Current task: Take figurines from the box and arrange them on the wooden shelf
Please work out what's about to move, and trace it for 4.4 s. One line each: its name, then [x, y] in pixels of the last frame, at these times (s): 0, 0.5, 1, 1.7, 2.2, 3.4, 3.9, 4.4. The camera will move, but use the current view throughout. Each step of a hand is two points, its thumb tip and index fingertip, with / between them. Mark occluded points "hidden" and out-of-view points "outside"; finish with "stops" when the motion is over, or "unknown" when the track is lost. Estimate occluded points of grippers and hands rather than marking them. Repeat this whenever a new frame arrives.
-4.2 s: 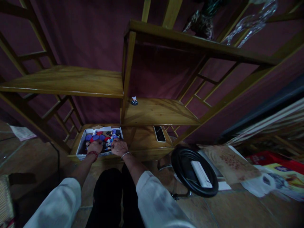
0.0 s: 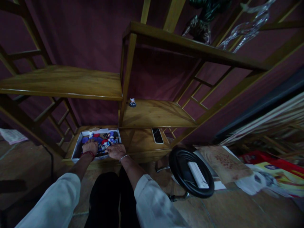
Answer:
small white figurine with dark base: hidden hidden hidden hidden hidden [100, 143] [106, 143] [108, 144]
right hand: [108, 151]/[106, 151] [108, 151]/[107, 152] [108, 151]/[106, 151] [108, 151]/[107, 151] [107, 151]/[106, 151] [108, 151]/[107, 148] [109, 146]/[109, 142] [109, 146]/[109, 142]

